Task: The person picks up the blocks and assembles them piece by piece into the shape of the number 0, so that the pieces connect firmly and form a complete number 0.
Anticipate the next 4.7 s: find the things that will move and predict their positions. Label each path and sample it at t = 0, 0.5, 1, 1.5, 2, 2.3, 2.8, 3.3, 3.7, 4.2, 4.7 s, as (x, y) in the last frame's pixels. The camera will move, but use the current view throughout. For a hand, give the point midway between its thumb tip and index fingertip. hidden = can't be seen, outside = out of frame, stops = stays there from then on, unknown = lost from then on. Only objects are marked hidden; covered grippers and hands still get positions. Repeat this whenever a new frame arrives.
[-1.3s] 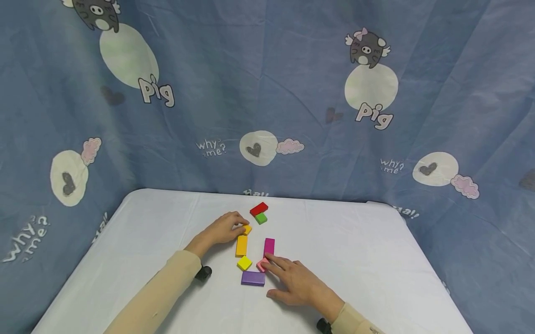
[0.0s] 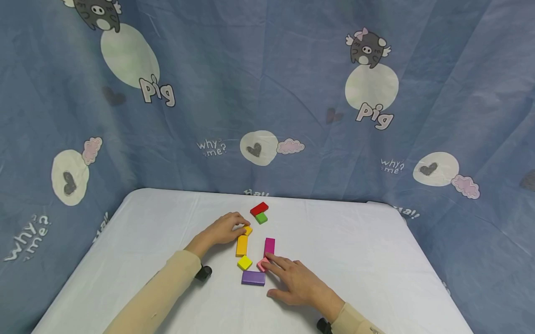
left hand: (241, 227) (237, 228) (236, 254) (237, 265) stops

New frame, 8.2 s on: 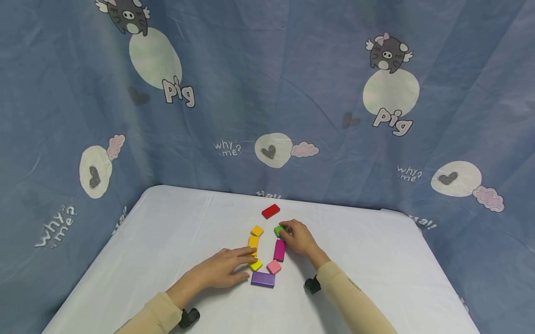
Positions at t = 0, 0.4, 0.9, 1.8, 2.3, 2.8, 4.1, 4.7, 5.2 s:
right hand: (272, 228) (272, 228) (272, 230) (271, 231) (271, 231) (273, 226) (275, 217) (272, 216) (270, 217)

